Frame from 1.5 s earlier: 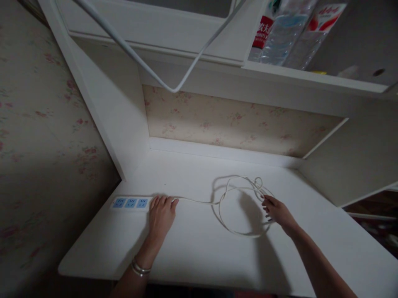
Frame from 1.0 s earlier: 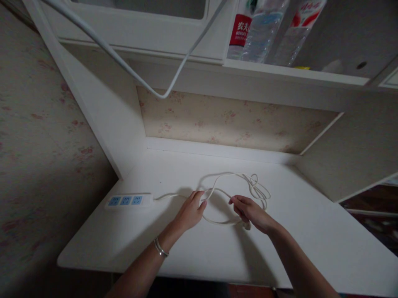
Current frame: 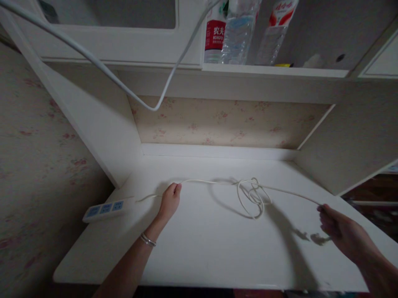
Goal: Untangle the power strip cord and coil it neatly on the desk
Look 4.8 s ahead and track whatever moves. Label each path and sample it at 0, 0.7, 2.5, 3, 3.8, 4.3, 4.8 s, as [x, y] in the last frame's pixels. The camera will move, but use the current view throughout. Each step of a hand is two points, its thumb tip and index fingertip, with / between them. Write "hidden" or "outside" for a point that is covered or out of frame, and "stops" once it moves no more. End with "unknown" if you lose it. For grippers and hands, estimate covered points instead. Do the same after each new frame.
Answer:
left hand: [180, 184]/[180, 192] [206, 194]/[210, 185] [181, 166]/[183, 171] [184, 188]/[184, 181] unknown
right hand: [319, 203]/[318, 212] [255, 193]/[249, 196] [323, 183]/[324, 179] [268, 197]/[280, 207] [194, 219]/[192, 225] [185, 226]/[188, 231] [192, 207]/[197, 199]

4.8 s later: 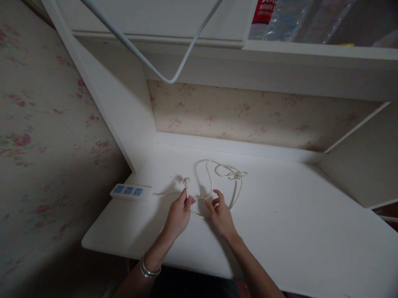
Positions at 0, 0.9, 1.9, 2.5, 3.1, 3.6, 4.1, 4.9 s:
white power strip with blue sockets and cord: [130, 191] [149, 192] [154, 191] [150, 190] [147, 189] [135, 186] [141, 187] [163, 192]
left hand: [192, 197]/[193, 190] [187, 198]/[188, 186] [195, 205]/[192, 208] [194, 203]/[203, 195] [223, 205]/[220, 211] [198, 186]/[195, 196] [204, 184]/[207, 189] [239, 196]/[240, 195]
right hand: [208, 200]/[212, 192] [223, 175]/[218, 178] [206, 192]/[207, 199] [257, 196]/[250, 196] [270, 184]/[268, 187] unknown

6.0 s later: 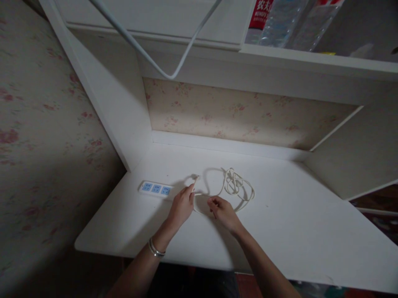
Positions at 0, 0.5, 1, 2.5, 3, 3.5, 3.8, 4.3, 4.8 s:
left hand: [193, 193]/[197, 185] [195, 197]/[195, 186] [193, 193]/[195, 191] [215, 193]/[216, 191] [210, 195]/[210, 201] [209, 194]/[209, 200] [212, 189]/[212, 196] [205, 193]/[208, 191] [196, 196]/[199, 198]
right hand: [208, 199]/[207, 204] [219, 182]/[215, 188] [205, 182]/[200, 177] [234, 176]/[233, 177] [288, 159]/[288, 165] unknown

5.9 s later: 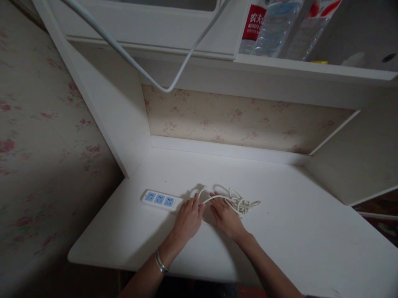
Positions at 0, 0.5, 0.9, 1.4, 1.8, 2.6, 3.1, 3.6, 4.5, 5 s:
white power strip with blue sockets and cord: [161, 199] [161, 200] [161, 199] [155, 195] [153, 196] [153, 202] stops
left hand: [202, 206]/[200, 194] [201, 205]/[200, 207] [206, 208]/[202, 210] [197, 198]/[193, 203] [195, 194]/[192, 199] [193, 191]/[196, 200] [190, 193]/[193, 197] [190, 193]/[193, 197] [197, 199]/[199, 204] [194, 199]/[197, 208]
right hand: [213, 208]/[206, 201] [203, 204]/[202, 201] [224, 202]/[227, 210] [290, 196]/[293, 206] [289, 223]/[281, 224] [197, 201]/[198, 206] [194, 201]/[192, 200] [200, 204]/[198, 207] [199, 203]/[195, 197] [230, 191]/[230, 195]

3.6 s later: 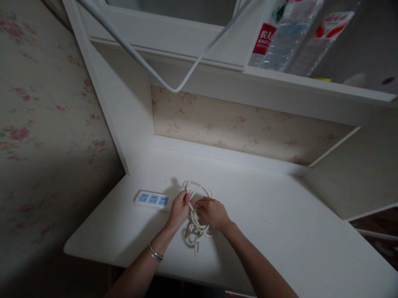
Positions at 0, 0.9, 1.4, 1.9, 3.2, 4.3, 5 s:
white power strip with blue sockets and cord: [154, 199] [153, 203] [154, 202] [157, 202] [163, 178] [162, 165] [162, 165]
left hand: [190, 194]/[192, 199] [197, 201]/[198, 207] [194, 201]/[196, 210] [199, 201]/[200, 208] [165, 183]/[157, 185] [205, 199]/[197, 207] [205, 198]/[197, 207]
right hand: [199, 206]/[196, 209] [198, 205]/[194, 199] [230, 196]/[229, 200] [248, 209]/[247, 212] [197, 210]/[195, 198] [204, 201]/[201, 201] [202, 198]/[201, 209]

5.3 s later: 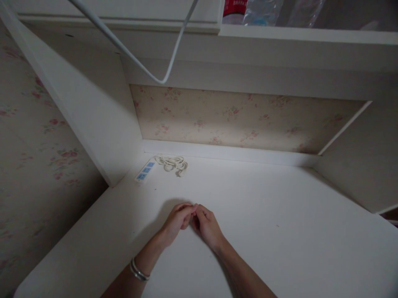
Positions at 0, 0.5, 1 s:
left hand: [196, 207]/[189, 216] [191, 213]/[188, 215] [190, 215]/[186, 217]

